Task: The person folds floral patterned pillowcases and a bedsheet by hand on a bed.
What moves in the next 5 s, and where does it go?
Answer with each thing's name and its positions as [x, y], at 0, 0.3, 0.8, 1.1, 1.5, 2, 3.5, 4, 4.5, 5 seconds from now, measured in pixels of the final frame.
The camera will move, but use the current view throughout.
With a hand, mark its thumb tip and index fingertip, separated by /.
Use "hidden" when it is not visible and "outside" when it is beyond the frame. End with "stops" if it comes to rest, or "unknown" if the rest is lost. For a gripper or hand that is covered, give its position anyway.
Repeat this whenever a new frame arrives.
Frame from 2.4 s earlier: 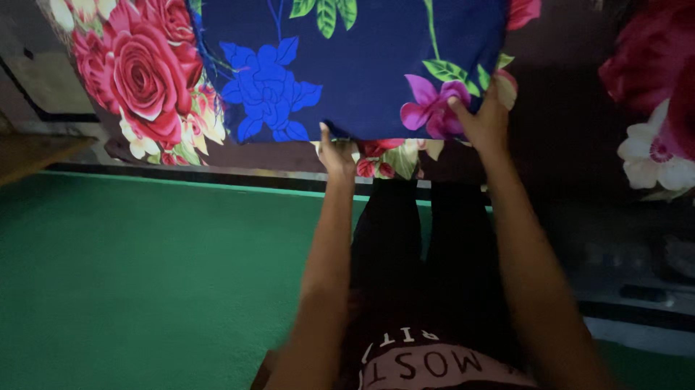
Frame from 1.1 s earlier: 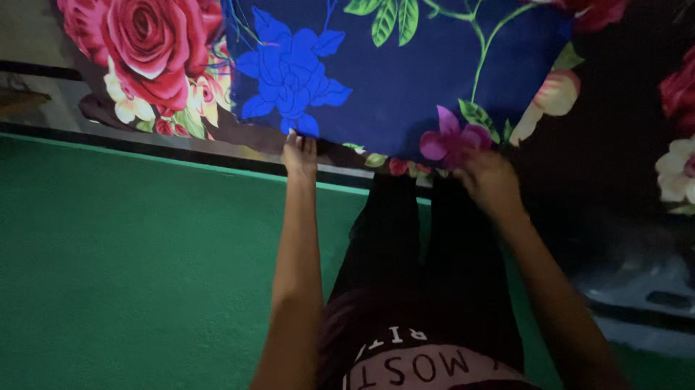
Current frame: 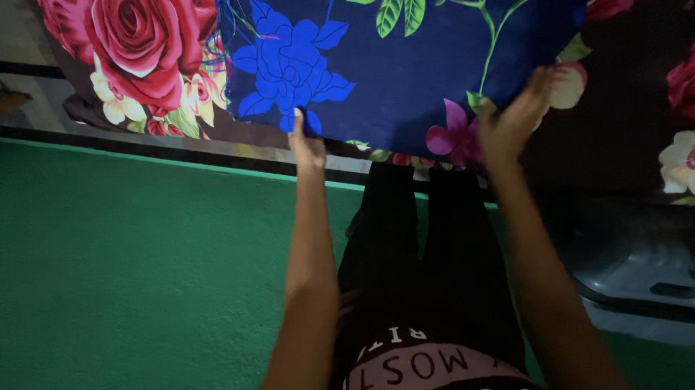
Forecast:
navy blue floral bedsheet: [386, 60] [385, 68] [382, 69] [418, 76] [469, 84] [480, 80] [469, 85] [473, 84] [486, 88] [451, 66]
left hand: [296, 113]/[295, 104] [262, 90]/[265, 78] [272, 96]/[263, 89] [340, 129]/[323, 111] [445, 164]/[482, 147] [459, 163]/[498, 148] [418, 60]/[396, 30] [415, 79]/[407, 50] [358, 113]/[365, 102] [362, 102]/[354, 90]
right hand: [486, 97]/[545, 66] [395, 76]/[422, 35] [394, 71]/[417, 28] [404, 73]/[420, 35] [569, 88]/[538, 65] [518, 101]/[537, 82] [530, 66]/[575, 48] [520, 83]/[566, 51] [556, 124]/[560, 106] [511, 88]/[528, 81]

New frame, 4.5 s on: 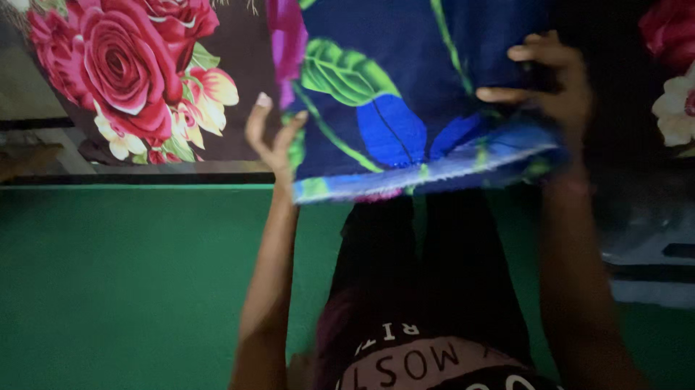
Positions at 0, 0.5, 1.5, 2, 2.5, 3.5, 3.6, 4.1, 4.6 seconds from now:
navy blue floral bedsheet: [418, 76] [406, 59] [419, 57] [416, 55] [402, 55] [389, 37] [383, 41] [372, 137] [368, 199]
left hand: [306, 119]/[306, 108] [328, 107]/[320, 97] [403, 74]/[388, 37] [346, 2]/outside unknown
right hand: [498, 99]/[496, 81] [469, 70]/[486, 60] [394, 31]/[399, 12] [485, 10]/outside [478, 17]/outside [452, 53]/[453, 29] [453, 60]/[453, 36] [461, 152]/[452, 124] [463, 185]/[453, 133]

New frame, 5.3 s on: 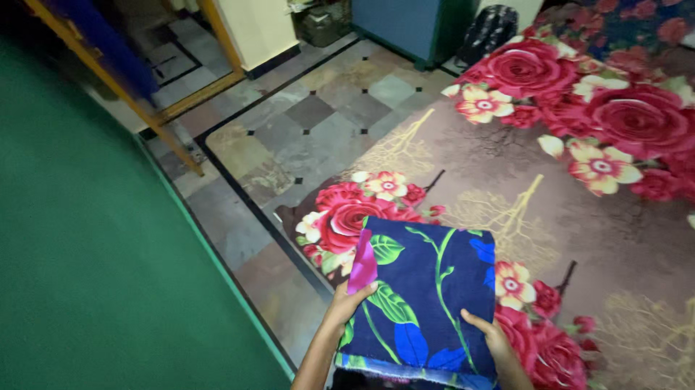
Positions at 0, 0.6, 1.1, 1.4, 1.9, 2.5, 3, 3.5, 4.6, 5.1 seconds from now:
navy blue floral bedsheet: [424, 298] [363, 239] [319, 199] [310, 167] [309, 140] [355, 97] [406, 42] [454, 4] outside outside
left hand: [376, 287]/[374, 279] [301, 219]/[304, 214] [263, 167]/[266, 167] [256, 134]/[261, 137] [273, 91]/[280, 96] [326, 24]/[333, 41] outside/[394, 8] outside outside outside
right hand: [465, 313]/[461, 301] [388, 246]/[395, 240] [338, 192]/[343, 192] [322, 158]/[329, 161] [310, 130]/[320, 138] [345, 97]/[345, 98] [396, 23]/[399, 35] outside outside outside

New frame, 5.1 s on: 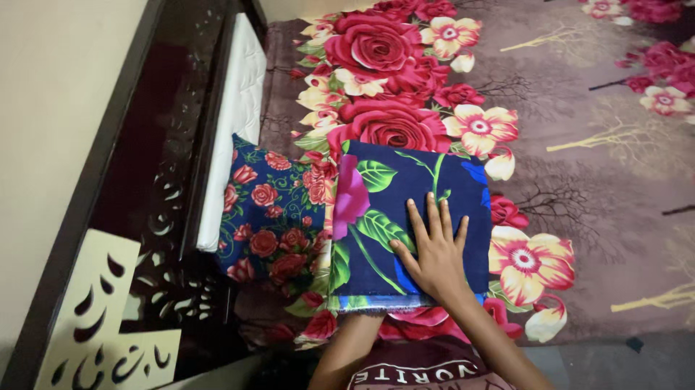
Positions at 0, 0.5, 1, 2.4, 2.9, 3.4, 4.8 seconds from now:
navy blue floral bedsheet: [410, 225] [408, 222] [451, 222] [501, 223] [430, 247] [432, 249] [441, 239]
left hand: [366, 234]/[386, 220] [366, 223]/[388, 211] [497, 250]/[474, 188] [455, 208]/[494, 210] [378, 280]/[380, 285] [407, 287]/[407, 285] [459, 269]/[460, 266]
right hand: [394, 243]/[412, 201] [399, 236]/[417, 198] [486, 254]/[472, 230] [483, 226]/[527, 185] [420, 339]/[410, 325] [462, 282]/[476, 275] [468, 281]/[480, 276]

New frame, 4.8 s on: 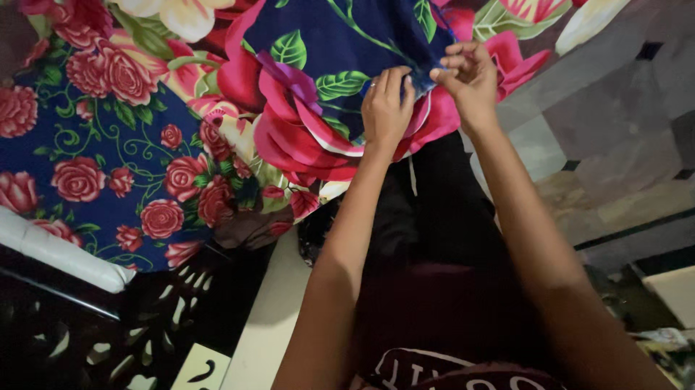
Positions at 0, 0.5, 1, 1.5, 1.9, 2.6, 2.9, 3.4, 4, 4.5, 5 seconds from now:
navy blue floral bedsheet: [347, 43] [355, 53] [358, 56] [356, 56] [363, 29] [365, 27] [369, 30] [370, 30] [370, 31] [367, 34] [362, 31]
left hand: [408, 79]/[406, 73] [411, 68]/[410, 59] [411, 75]/[409, 67] [409, 89]/[410, 75] [398, 81]/[395, 75] [420, 93]/[413, 76] [413, 86]/[407, 82] [404, 81]/[403, 66] [387, 71]/[377, 75] [379, 68]/[376, 77] [368, 72]/[361, 64]
right hand: [433, 76]/[451, 51] [424, 97]/[445, 46] [437, 73]/[433, 69] [438, 76]/[436, 83] [431, 82]/[435, 77] [426, 84]/[426, 83] [428, 87]/[427, 86] [426, 85]/[426, 83] [448, 66]/[477, 38] [399, 90]/[405, 82] [430, 81]/[438, 68]

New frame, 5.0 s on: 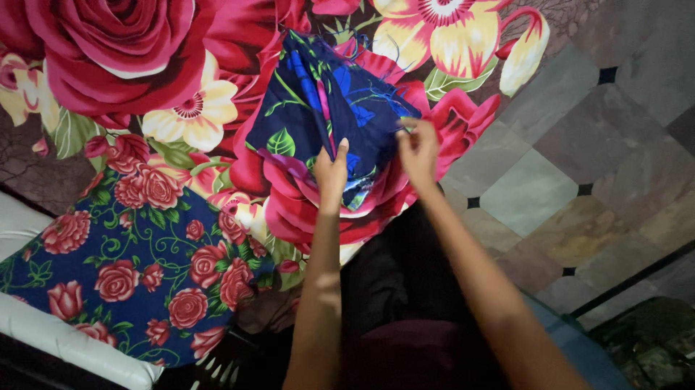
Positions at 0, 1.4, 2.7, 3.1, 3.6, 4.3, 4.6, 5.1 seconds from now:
left hand: [344, 141]/[339, 137] [346, 140]/[341, 135] [351, 129]/[336, 136] [345, 136]/[335, 139] [343, 140]/[333, 140] [337, 125]/[330, 135] [339, 118]/[324, 121] [335, 125]/[322, 123]
right hand: [397, 137]/[401, 126] [380, 123]/[385, 113] [367, 158]/[358, 135] [364, 152]/[360, 146] [396, 106]/[401, 88] [343, 126]/[344, 122] [355, 134]/[353, 129] [377, 140]/[390, 125]

